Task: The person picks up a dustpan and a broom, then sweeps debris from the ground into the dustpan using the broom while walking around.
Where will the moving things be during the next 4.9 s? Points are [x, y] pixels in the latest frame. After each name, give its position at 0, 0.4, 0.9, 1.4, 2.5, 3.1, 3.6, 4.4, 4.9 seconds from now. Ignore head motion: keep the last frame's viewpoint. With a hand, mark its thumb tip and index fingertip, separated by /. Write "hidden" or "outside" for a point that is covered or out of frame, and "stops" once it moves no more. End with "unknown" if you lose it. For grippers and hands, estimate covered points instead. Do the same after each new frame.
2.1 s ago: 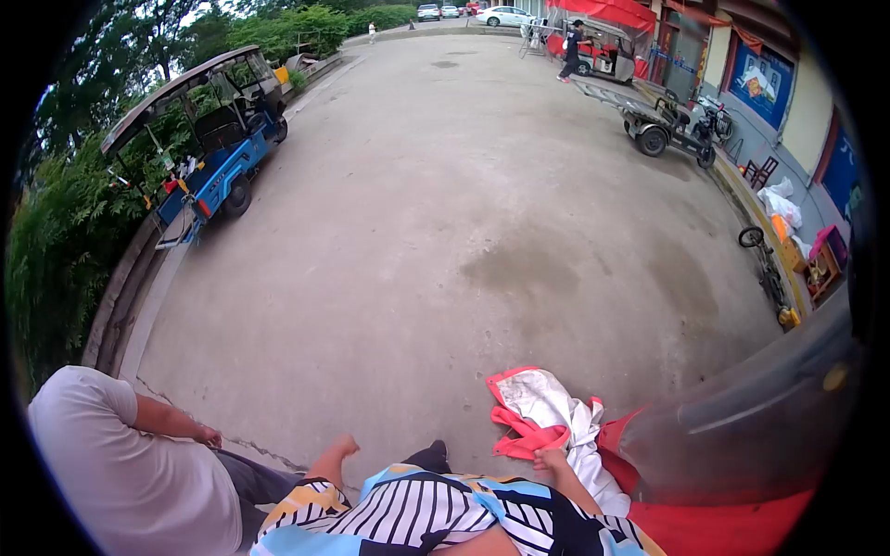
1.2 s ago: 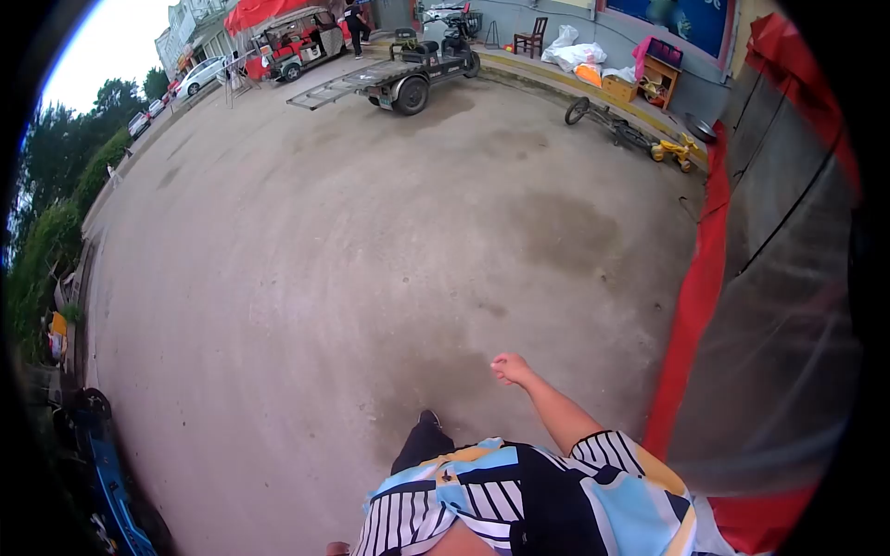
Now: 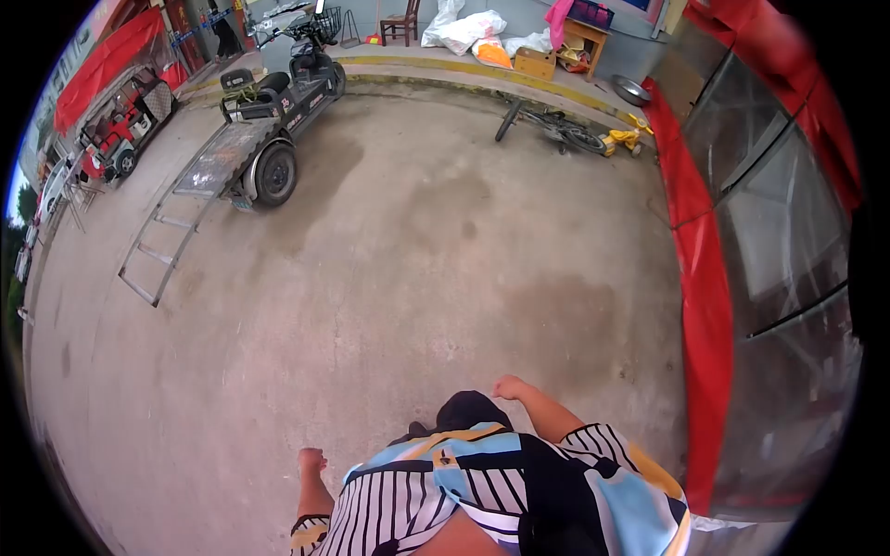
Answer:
metal dustpan with long handle: [350, 33] [350, 33] [350, 33] [350, 33] [350, 33] [350, 33] [350, 31] [340, 33] [293, 55]
red broom with orange handle: [374, 28] [374, 28] [374, 28] [374, 28] [374, 28] [374, 28] [374, 28] [371, 18] [330, 26]
left hand: [321, 449]/[323, 450] [345, 225]/[343, 226] [302, 191]/[302, 195] [362, 74]/[360, 76] [366, 27]/[366, 29] [347, 15]/[345, 17] [345, 9]/[342, 9] [332, 12]/[329, 15] [298, 21]/[298, 23]
right hand: [491, 394]/[495, 392] [494, 270]/[497, 275] [411, 119]/[412, 122] [445, 98]/[444, 101] [416, 31]/[416, 34] [372, 6]/[373, 9] [381, 1]/[380, 4] [358, 4]/[357, 6] [323, 7]/[322, 10]

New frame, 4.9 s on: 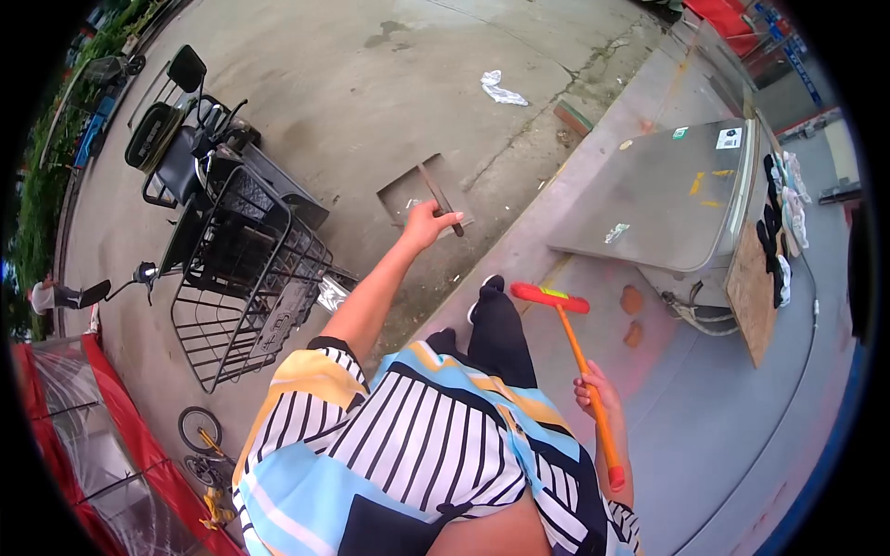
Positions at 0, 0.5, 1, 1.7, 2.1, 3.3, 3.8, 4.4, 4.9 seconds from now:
metal dustpan with long handle: [424, 199] [366, 141] [375, 101] [435, 50] [453, 52] [477, 67] stops
red broom with orange handle: [578, 354] [541, 199] [523, 128] [514, 79] [474, 51] [503, 129] [528, 118] [524, 116] [510, 130]
crumpled white plastic bag: [501, 90] [501, 90] [501, 90] [501, 90] [475, 63] [472, 77] stops
left hand: [458, 216]/[447, 215] [331, 75]/[327, 86] [350, 25]/[345, 32] [446, 5]/[440, 8] [476, 8]/[468, 9] [490, 12]/[486, 15] [490, 21]/[487, 24] stops
right hand: [586, 373]/[587, 359] [551, 174]/[551, 179] [506, 102]/[509, 103] [495, 35]/[499, 37] [471, 8]/[473, 12] [509, 77]/[507, 75] [525, 65]/[527, 69] [518, 65]/[522, 71] [506, 74]/[508, 80]

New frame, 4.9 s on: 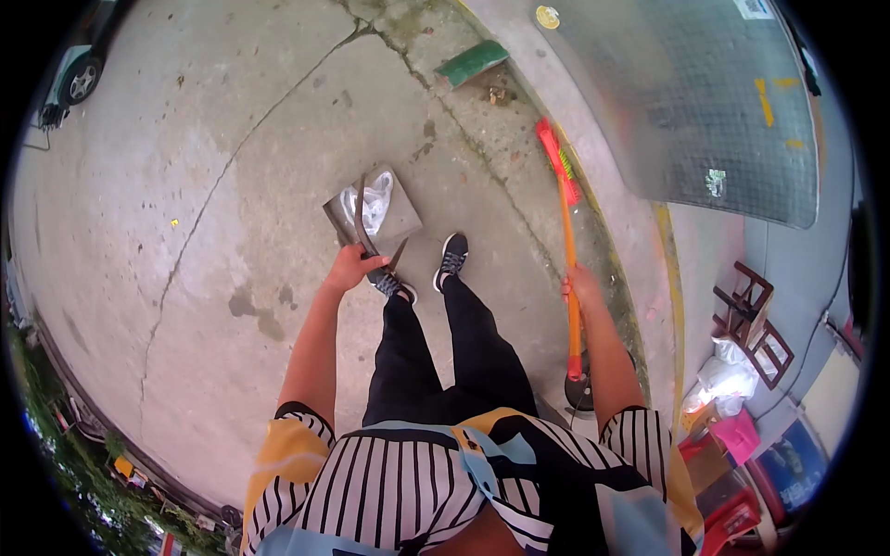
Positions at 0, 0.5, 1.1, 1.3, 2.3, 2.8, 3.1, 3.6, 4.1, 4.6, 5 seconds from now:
metal dustpan with long handle: [373, 213] [364, 206] [355, 211] [351, 215] [303, 241] [329, 241] [388, 237] [462, 254] [472, 268] [480, 275] [509, 267]
red broom with orange handle: [567, 234] [508, 231] [519, 236] [440, 268] [397, 282] [434, 294] [529, 316] [522, 327] [546, 406] [574, 406] [619, 356]
crumpled white plastic bag: [369, 204] [362, 202] [359, 203] [360, 204] [324, 222] [323, 218] [370, 207] [395, 207] [395, 197] [398, 197] [399, 203]
left hand: [385, 260]/[373, 260] [397, 235]/[379, 241] [388, 243]/[367, 248] [389, 242]/[368, 247] [333, 280]/[328, 278] [340, 289]/[332, 286] [388, 294]/[380, 288] [450, 288]/[434, 284] [438, 280]/[421, 272] [461, 281]/[444, 273] [490, 291]/[472, 284]
right hand: [564, 275]/[564, 266] [513, 277]/[512, 270] [519, 297]/[521, 297] [452, 335]/[452, 327] [420, 389]/[422, 380] [441, 400]/[446, 394] [504, 352]/[509, 351] [512, 427]/[512, 422] [527, 414]/[531, 422] [546, 437]/[544, 435] [607, 356]/[608, 362]

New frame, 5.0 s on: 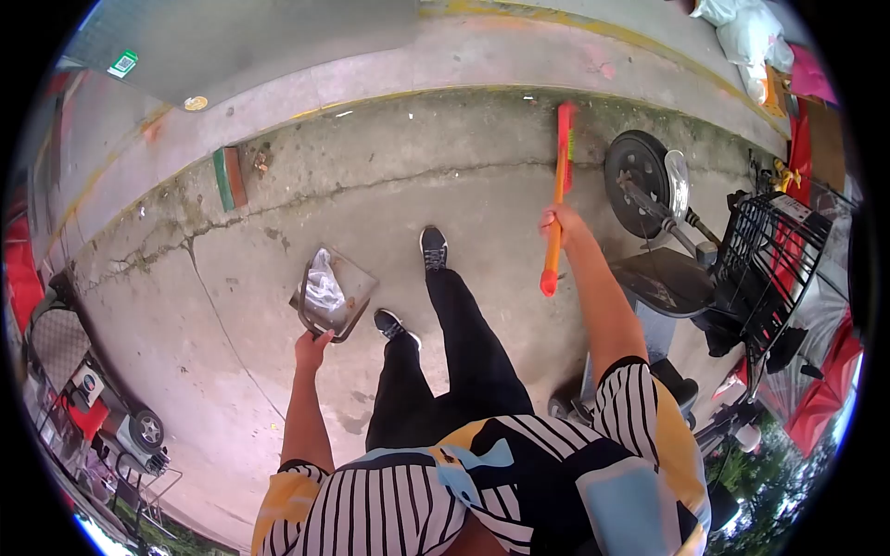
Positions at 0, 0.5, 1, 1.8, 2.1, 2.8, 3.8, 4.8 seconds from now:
metal dustpan with long handle: [334, 292] [330, 292] [330, 291] [331, 264] [328, 266] [299, 304] [246, 311] [242, 318]
red broom with orange handle: [559, 195] [506, 228] [491, 232] [385, 295] [372, 282] [254, 258] [211, 317] [197, 333]
crumpled white plastic bag: [323, 285] [321, 286] [321, 286] [324, 263] [325, 265] [293, 306] [246, 310] [243, 317]
left hand: [331, 333]/[323, 339] [325, 340]/[317, 342] [315, 348]/[308, 353] [313, 303]/[308, 314] [310, 311]/[307, 321] [246, 386]/[255, 389] [194, 361]/[200, 367] [188, 379]/[186, 382]
right hand: [545, 213]/[553, 218] [548, 318]/[551, 311] [521, 295]/[522, 285] [463, 356]/[464, 343] [416, 335]/[417, 327] [285, 283]/[286, 274] [235, 357]/[235, 345] [217, 381]/[221, 369]

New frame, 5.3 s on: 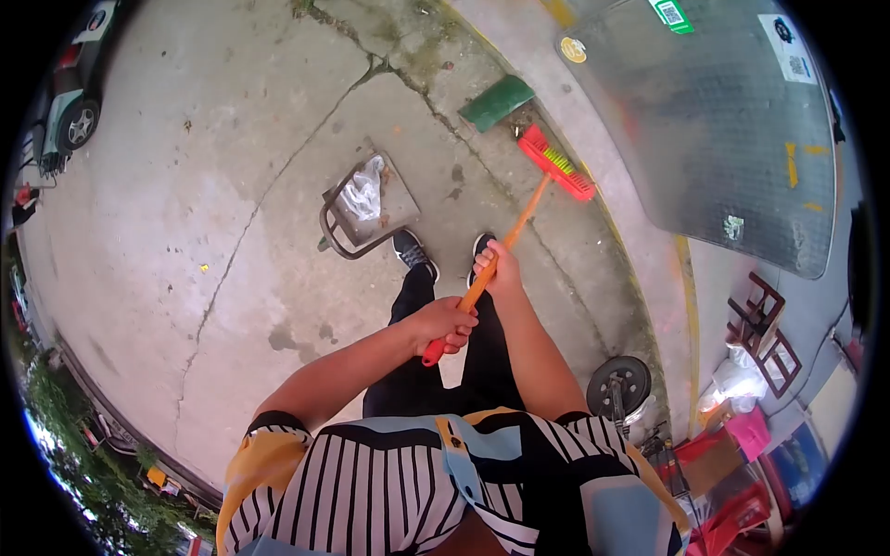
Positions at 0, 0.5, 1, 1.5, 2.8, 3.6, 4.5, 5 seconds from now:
metal dustpan with long handle: [370, 203] [370, 203] [370, 203] [370, 203] [370, 203] [359, 198] [325, 267] [359, 255]
red broom with orange handle: [512, 236] [539, 236] [539, 247] [530, 264] [492, 257] [499, 249] [451, 210] [489, 252]
crumpled white plastic bag: [362, 190] [362, 190] [362, 190] [362, 190] [362, 190] [354, 193] [313, 259] [351, 251]
left hand: [474, 326]/[470, 320] [512, 347]/[510, 338] [506, 392]/[502, 380] [485, 404]/[481, 392] [466, 370]/[463, 361] [354, 250]/[341, 243] [312, 326]/[308, 331] [374, 316]/[358, 320]
right hand: [491, 245]/[491, 251] [505, 257]/[509, 261] [499, 292]/[503, 296] [489, 308]/[491, 310] [467, 277]/[472, 282] [552, 351]/[548, 348] [547, 270]/[542, 246] [541, 300]/[538, 291]

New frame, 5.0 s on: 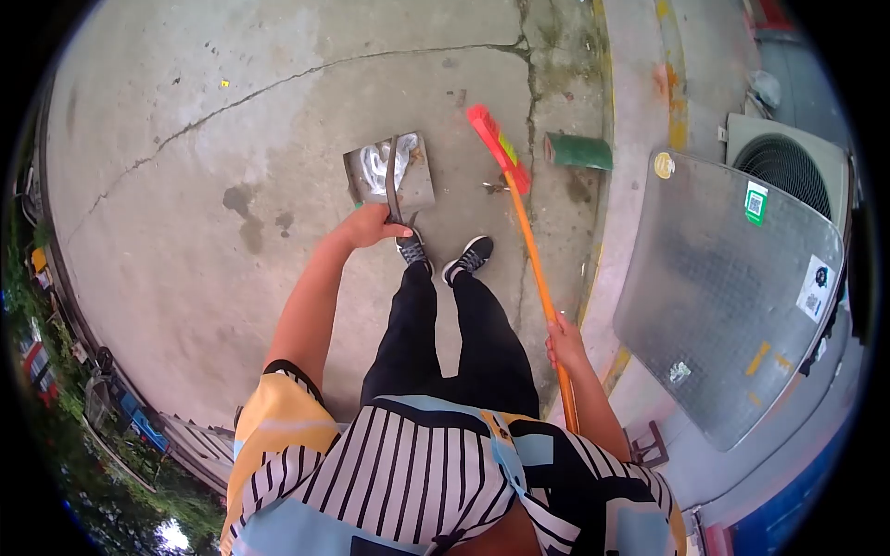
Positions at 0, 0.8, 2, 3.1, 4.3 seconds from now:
metal dustpan with long handle: [389, 174] [390, 183] [383, 186] [379, 185] outside
red broom with orange handle: [533, 253] [535, 278] [536, 288] [454, 215] outside
crumpled white plastic bag: [382, 165] [381, 177] [375, 181] [370, 179] outside
left hand: [409, 233]/[383, 226] [411, 239]/[386, 233] [401, 236]/[382, 231] [360, 224]/[352, 215] outside
right hand: [550, 320]/[547, 312] [529, 337]/[530, 328] [515, 337]/[522, 324] [468, 320]/[471, 299] outside

